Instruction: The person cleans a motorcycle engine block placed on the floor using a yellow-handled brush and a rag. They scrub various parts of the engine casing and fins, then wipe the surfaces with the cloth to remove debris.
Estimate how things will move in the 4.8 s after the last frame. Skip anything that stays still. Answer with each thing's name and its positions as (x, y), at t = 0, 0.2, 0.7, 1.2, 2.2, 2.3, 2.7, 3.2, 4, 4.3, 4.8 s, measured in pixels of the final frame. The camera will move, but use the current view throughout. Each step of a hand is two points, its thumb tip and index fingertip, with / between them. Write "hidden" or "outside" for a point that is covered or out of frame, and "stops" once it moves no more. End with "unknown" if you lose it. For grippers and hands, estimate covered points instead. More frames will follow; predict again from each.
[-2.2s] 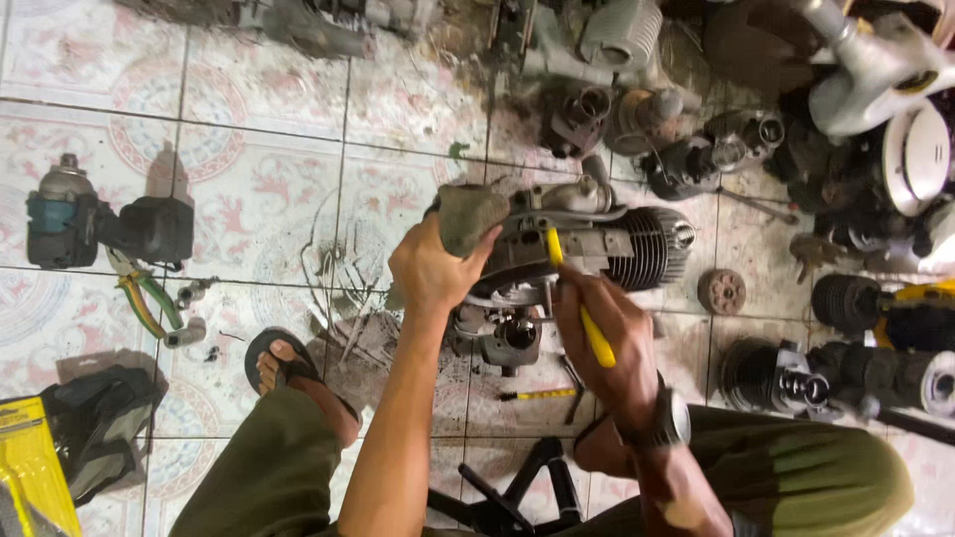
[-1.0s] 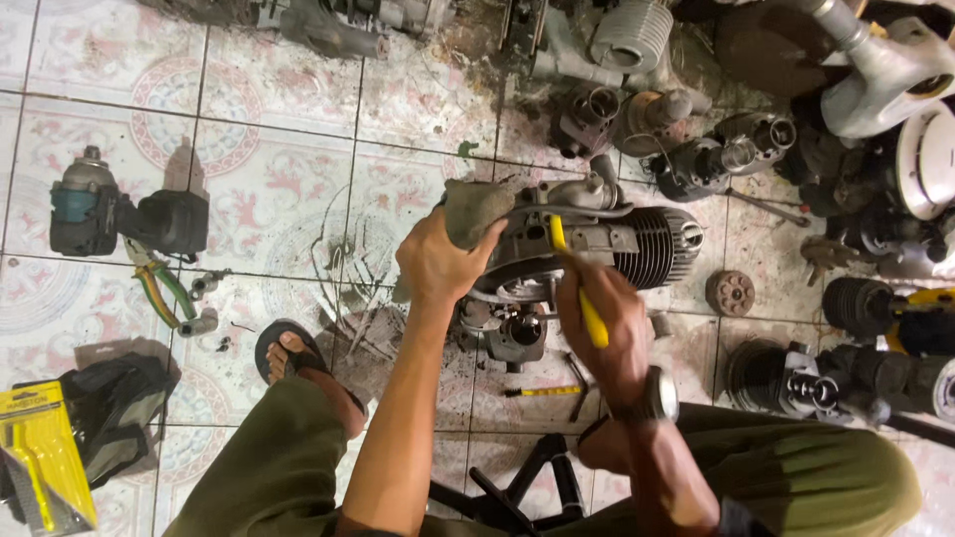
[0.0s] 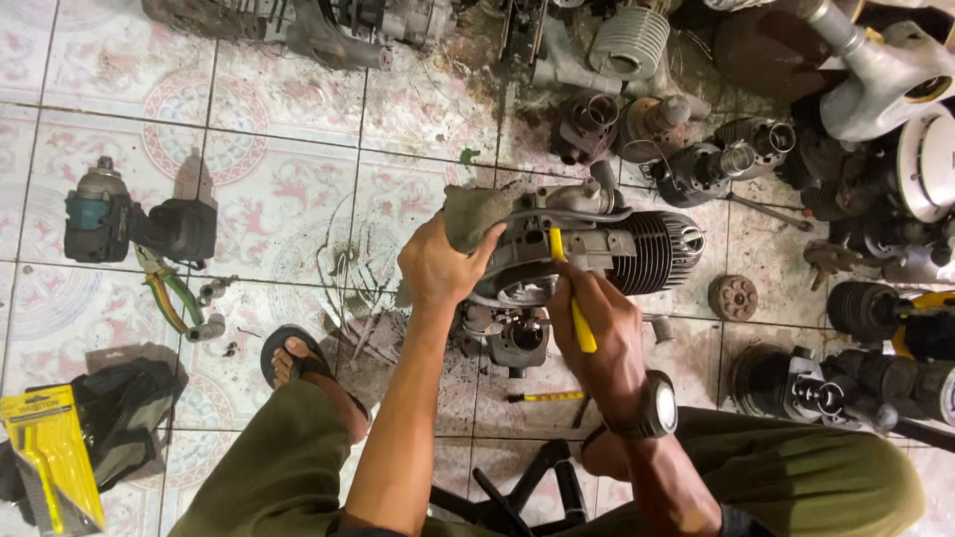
yellow-handled brush: (571, 289) (572, 280) (801, 312) (630, 200) (674, 148) (693, 149) (733, 203) (746, 192) (763, 211) (755, 217) (745, 212)
grey-brown rag: (476, 215) (477, 215) (519, 232) (514, 236) (521, 239) (519, 235) (520, 236) (516, 231) (507, 228) (509, 231) (441, 210)
motorcycle engine block with finned cylinder: (567, 254) (570, 255) (587, 266) (603, 282) (596, 279) (593, 277) (601, 277) (599, 274) (602, 274) (604, 273) (580, 264)
grey engine cable: (564, 212) (564, 212) (564, 212) (554, 200) (580, 193) (591, 190) (639, 212) (646, 192) (655, 193) (654, 195) (627, 185)
left hand: (499, 231)/(458, 227) (504, 231)/(459, 226) (500, 241)/(496, 240) (514, 232)/(506, 238) (503, 251)/(505, 247) (501, 255)/(504, 241) (504, 248)/(508, 243) (505, 247)/(504, 238) (504, 246)/(502, 232) (510, 241)/(510, 231) (465, 222)/(471, 223)
right hand: (566, 283)/(549, 271) (561, 277)/(550, 269) (810, 307)/(792, 274) (620, 225)/(602, 211) (657, 181)/(661, 166) (677, 182)/(684, 168) (705, 229)/(711, 214) (710, 210)/(721, 201) (719, 229)/(731, 212) (718, 231)/(726, 218) (709, 227)/(716, 215)

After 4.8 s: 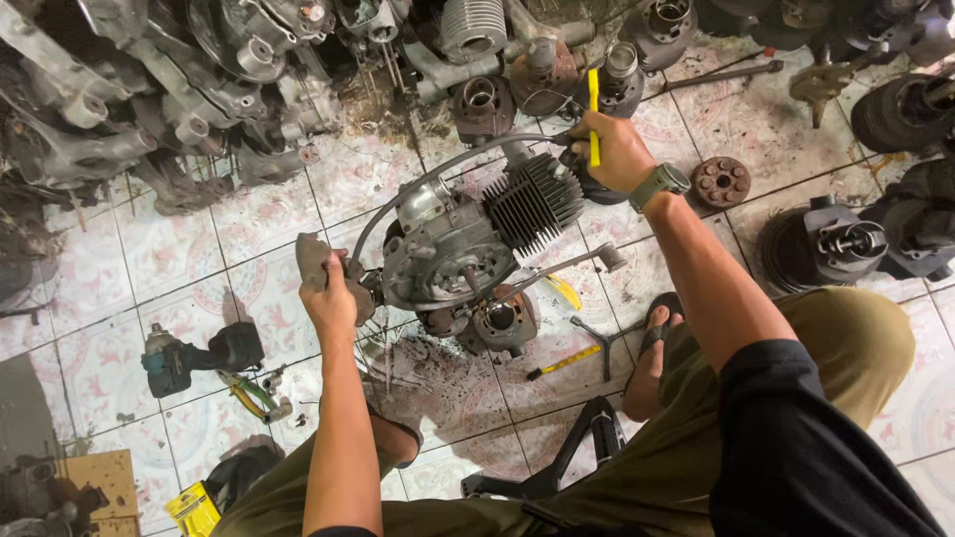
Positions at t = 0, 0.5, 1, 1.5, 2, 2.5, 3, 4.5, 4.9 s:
yellow-handled brush: (594, 118) (593, 128) (632, 131) (559, 284) (508, 251) (498, 225) (469, 278) (451, 303) (451, 314)
grey-brown rag: (313, 260) (316, 257) (317, 264) (345, 279) (335, 286) (336, 282) stops
motorcycle engine block with finned cylinder: (466, 242) (467, 243) (463, 253) (464, 263) (454, 271) (445, 268) stops
left hand: (337, 259)/(350, 256) (333, 257)/(351, 256) (337, 268)/(333, 271) (357, 283)/(341, 270) (346, 292)/(335, 282) (344, 288)/(337, 277) (346, 284)/(338, 273) (347, 282)/(328, 267) (346, 283)/(330, 264)
right hand: (571, 149)/(570, 136) (570, 159)/(572, 147) (611, 151)/(597, 129) (551, 286)/(541, 273) (526, 257)/(522, 243) (500, 217)/(509, 214) (479, 292)/(477, 284) (445, 308)/(448, 290) (451, 324)/(451, 302)

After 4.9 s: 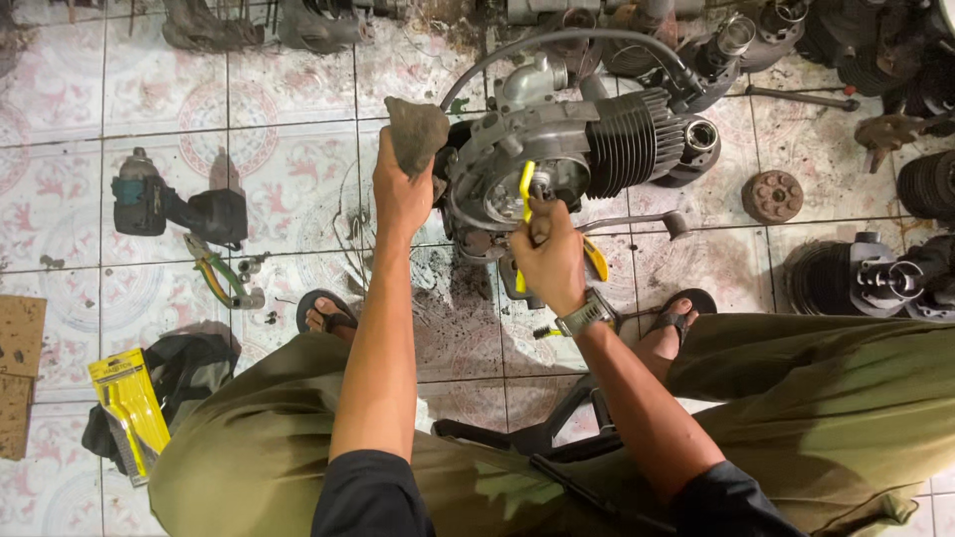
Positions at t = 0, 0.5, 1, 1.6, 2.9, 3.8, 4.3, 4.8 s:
yellow-handled brush: (524, 221) (487, 218) (484, 228) (480, 243) (465, 224) (482, 235) (512, 245) (487, 233)
left hand: (431, 142)/(411, 119) (432, 145)/(402, 118) (432, 140)/(393, 123) stops
right hand: (521, 231)/(528, 208) (474, 229)/(481, 211) (473, 245)/(478, 227) (469, 259)/(476, 247) (474, 230)/(473, 226) (485, 241)/(496, 249) (514, 255)/(516, 258) (491, 246)/(494, 250)

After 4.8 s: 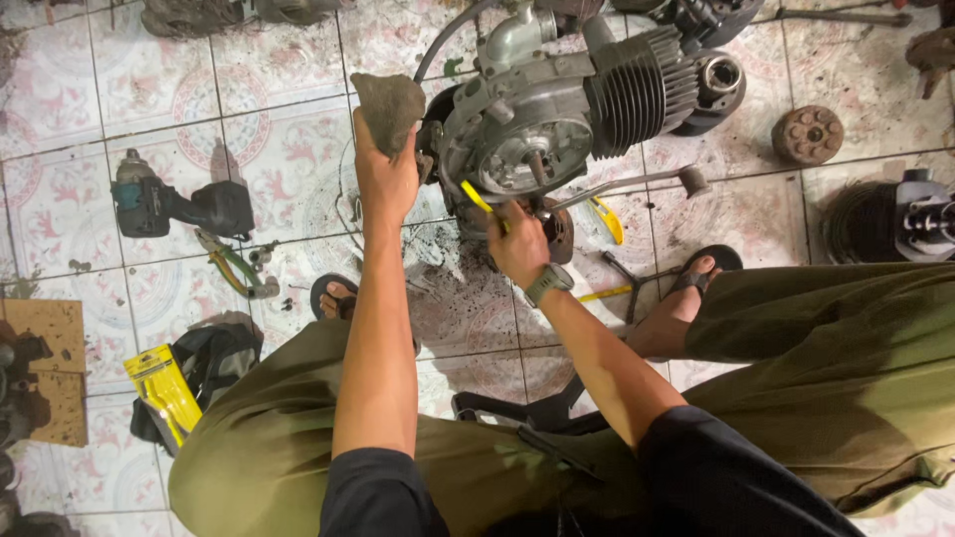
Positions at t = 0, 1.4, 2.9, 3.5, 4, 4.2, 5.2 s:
yellow-handled brush: (485, 206) (544, 210) (528, 202) (550, 198) (535, 219) (538, 211) (523, 218)
right hand: (490, 219)/(493, 222) (549, 221)/(555, 218) (534, 213)/(536, 205) (558, 208)/(564, 215) (533, 213)/(542, 212) (547, 205)/(554, 196) (527, 214)/(530, 209)

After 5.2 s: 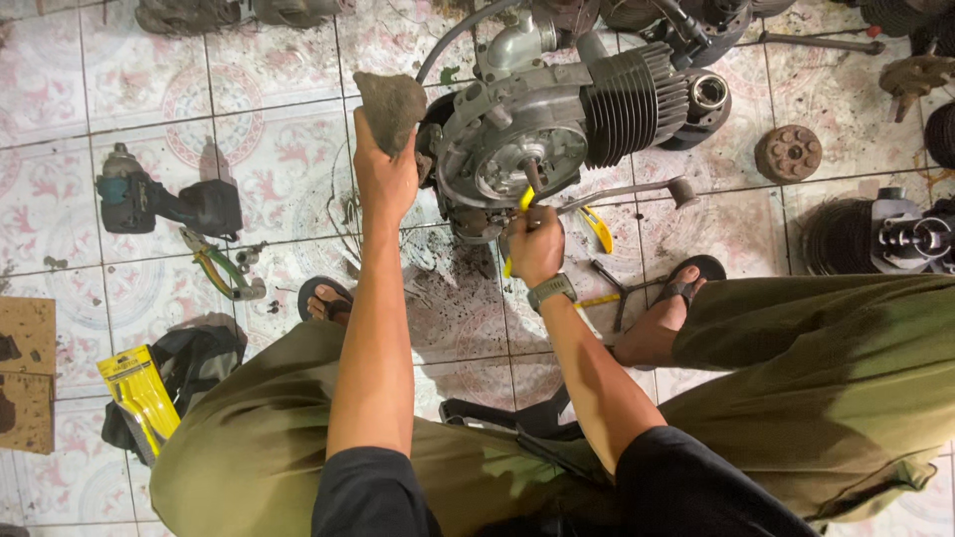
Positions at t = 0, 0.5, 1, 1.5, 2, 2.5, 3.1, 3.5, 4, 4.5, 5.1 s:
yellow-handled brush: (519, 224) (501, 219) (506, 219) (544, 224) (528, 225) (535, 223) (557, 208) (537, 213) (579, 187) (579, 193) (592, 187)
right hand: (523, 220)/(527, 215) (499, 215)/(511, 209) (516, 205)/(521, 207) (547, 216)/(545, 211) (523, 217)/(524, 213) (532, 211)/(535, 209) (552, 223)/(551, 216) (536, 228)/(535, 224) (580, 206)/(578, 204) (578, 209)/(580, 204) (585, 198)/(583, 191)

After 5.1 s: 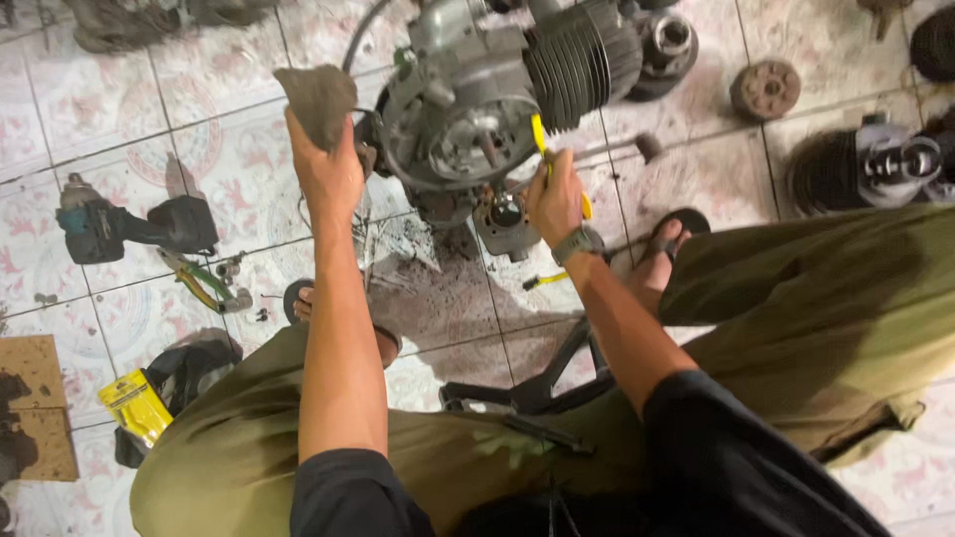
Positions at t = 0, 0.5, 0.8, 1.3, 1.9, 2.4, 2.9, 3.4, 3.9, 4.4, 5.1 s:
yellow-handled brush: (548, 155) (543, 171) (543, 160) (550, 178) (534, 189) (536, 154) (533, 148) (530, 156) (530, 156) (529, 150) (535, 144)
motorcycle engine block with finned cylinder: (485, 101) (482, 101) (478, 104) (475, 113) (478, 113) (474, 120) stops
left hand: (342, 122)/(301, 104) (331, 132)/(303, 108) (339, 116)/(281, 106) (340, 116)/(284, 101) (346, 115)/(280, 106) (335, 118)/(275, 109) (332, 119)/(271, 107) (330, 117)/(268, 109) (332, 119)/(270, 112) (332, 117)/(270, 110) (331, 118)/(278, 104)
right hand: (542, 168)/(539, 161) (544, 187)/(544, 178) (546, 173)/(545, 169) (553, 187)/(555, 182) (537, 176)/(541, 173) (533, 162)/(539, 169) (533, 156)/(536, 165) (529, 166)/(529, 170) (534, 169)/(532, 174) (528, 162)/(530, 164) (545, 155)/(546, 160)

